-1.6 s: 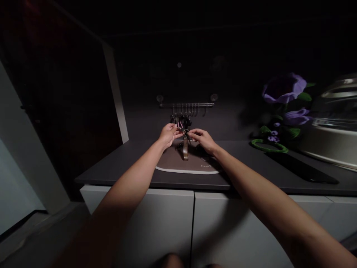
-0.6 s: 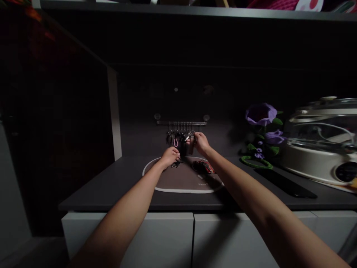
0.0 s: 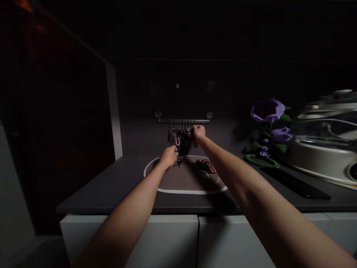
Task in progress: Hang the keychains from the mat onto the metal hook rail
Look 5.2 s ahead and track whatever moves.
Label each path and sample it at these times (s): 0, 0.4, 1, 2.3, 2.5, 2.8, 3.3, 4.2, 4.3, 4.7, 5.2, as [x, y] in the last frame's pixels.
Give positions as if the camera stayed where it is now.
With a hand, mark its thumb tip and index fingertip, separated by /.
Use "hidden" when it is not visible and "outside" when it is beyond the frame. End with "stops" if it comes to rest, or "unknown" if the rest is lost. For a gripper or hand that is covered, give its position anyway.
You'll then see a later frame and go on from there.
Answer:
small bunch of silver keys: [178, 163] [178, 163] [178, 163] [178, 163] [178, 164] [178, 164] [179, 160] [182, 156] [183, 155] [187, 152] [195, 148]
left hand: [177, 153]/[178, 152] [176, 153]/[177, 151] [175, 153]/[176, 151] [179, 158]/[180, 157] [179, 159]/[179, 159] [178, 158]/[177, 158] [178, 151]/[178, 152] [183, 147]/[181, 147] [183, 147]/[181, 146] [184, 147]/[182, 145] [185, 153]/[183, 150]
right hand: [193, 126]/[192, 126] [192, 128]/[192, 129] [193, 133]/[193, 133] [187, 158]/[186, 157] [187, 159]/[186, 158] [187, 159]/[186, 158] [186, 156]/[184, 156] [185, 148]/[184, 149] [185, 148]/[185, 148] [188, 145]/[189, 146] [195, 141]/[196, 143]

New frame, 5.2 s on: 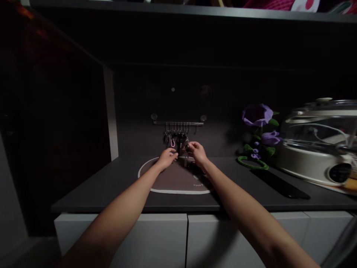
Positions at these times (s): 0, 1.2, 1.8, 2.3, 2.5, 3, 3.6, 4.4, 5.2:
small bunch of silver keys: [187, 150] [188, 140] stops
black key bunch with green loop: hidden [197, 167] [197, 167] [197, 167] [197, 167] [197, 167] [195, 167] [188, 163] [188, 163]
left hand: [179, 154]/[177, 152] [178, 160]/[178, 156] [177, 160]/[178, 156] [177, 160]/[178, 156] [179, 159]/[179, 156] [191, 160]/[194, 159] [191, 161]/[192, 163] [184, 151]/[186, 153] [187, 148]/[188, 150]
right hand: [187, 143]/[189, 144] [189, 133]/[189, 133] [190, 135]/[189, 135] [195, 138]/[195, 137] [197, 143]/[197, 142] [199, 156]/[198, 153] [196, 156]/[194, 155] [191, 158]/[189, 156] [193, 154]/[192, 152]

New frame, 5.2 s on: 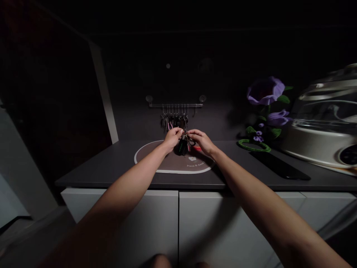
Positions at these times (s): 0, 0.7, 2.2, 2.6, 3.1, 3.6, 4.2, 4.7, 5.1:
black key bunch with green loop: [183, 144] [186, 143] [190, 123] stops
left hand: [184, 130]/[184, 132] [186, 129]/[186, 130] [177, 132]/[179, 134] [177, 132]/[179, 135] [181, 136]/[183, 139] [187, 143]/[190, 143] [188, 149]/[191, 147] [189, 147]/[189, 148] [187, 140]/[189, 140]
right hand: [189, 136]/[187, 133] [189, 133]/[189, 133] [192, 110]/[192, 112] [192, 113]/[192, 115] [194, 118]/[193, 116] [202, 138]/[201, 136] [203, 144]/[199, 142] [200, 143]/[197, 142] [196, 141]/[194, 140]

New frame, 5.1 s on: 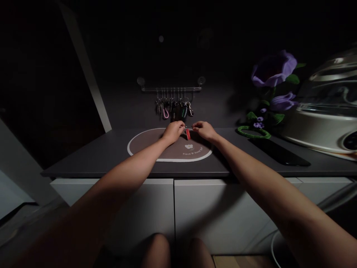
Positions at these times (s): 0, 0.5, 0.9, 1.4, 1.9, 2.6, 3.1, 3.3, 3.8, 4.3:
keychain with red tag: [188, 134] [185, 129] [187, 129] [193, 124] [200, 104] [198, 103] [193, 104] stops
left hand: [184, 127]/[186, 128] [183, 123]/[185, 123] [185, 123]/[186, 123] [184, 124]/[186, 124] [182, 126]/[183, 129] [181, 126]/[182, 130] [180, 127]/[180, 126] [181, 126]/[175, 114] [166, 146]/[151, 114] [163, 143]/[147, 119]
right hand: [194, 129]/[192, 127] [188, 126]/[186, 124] [189, 125]/[188, 125] [195, 119]/[195, 121] [200, 100]/[202, 103] [197, 98]/[198, 100] [200, 109]/[199, 108] [196, 113]/[201, 108] unknown

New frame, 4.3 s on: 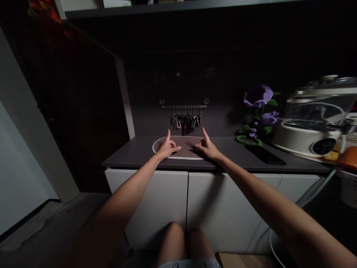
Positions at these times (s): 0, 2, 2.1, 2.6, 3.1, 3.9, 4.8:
black key bunch with green loop: [195, 121] [192, 132] [191, 139] hidden hidden hidden [195, 140]
keychain with pink loop: [178, 124] [178, 134] [173, 148] stops
silver keys on ring: hidden [175, 131] [173, 139] [166, 146] stops
black car key fob: [185, 124] [182, 135] [179, 147] stops
left hand: [180, 147]/[168, 130] [176, 122]/[177, 122] [174, 129]/[175, 125] [168, 142]/[172, 139] [165, 147]/[167, 141] [161, 128]/[160, 143] [166, 139]/[167, 139]
right hand: [196, 145]/[203, 128] [189, 123]/[187, 123] [191, 131]/[190, 130] [191, 140]/[191, 141] [185, 144]/[184, 143] [194, 129]/[195, 143] [175, 135]/[174, 135]

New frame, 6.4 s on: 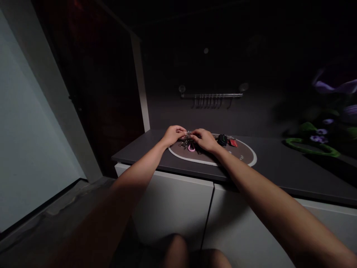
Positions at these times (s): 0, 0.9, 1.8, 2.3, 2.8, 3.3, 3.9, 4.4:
small key on metal clip: [187, 138] [190, 137] [199, 110] [193, 108] stops
left hand: [188, 133]/[187, 132] [191, 133]/[189, 133] [186, 123]/[187, 126] [186, 124]/[187, 128] [186, 125]/[186, 128] [188, 129]/[190, 130] [187, 138]/[186, 138] [185, 144]/[183, 144]
right hand: [191, 135]/[190, 135] [192, 133]/[192, 136] [202, 105]/[202, 107] [197, 103]/[196, 104] [197, 108]/[196, 108] [195, 118]/[195, 117] [197, 137]/[194, 136] [195, 137]/[193, 136]

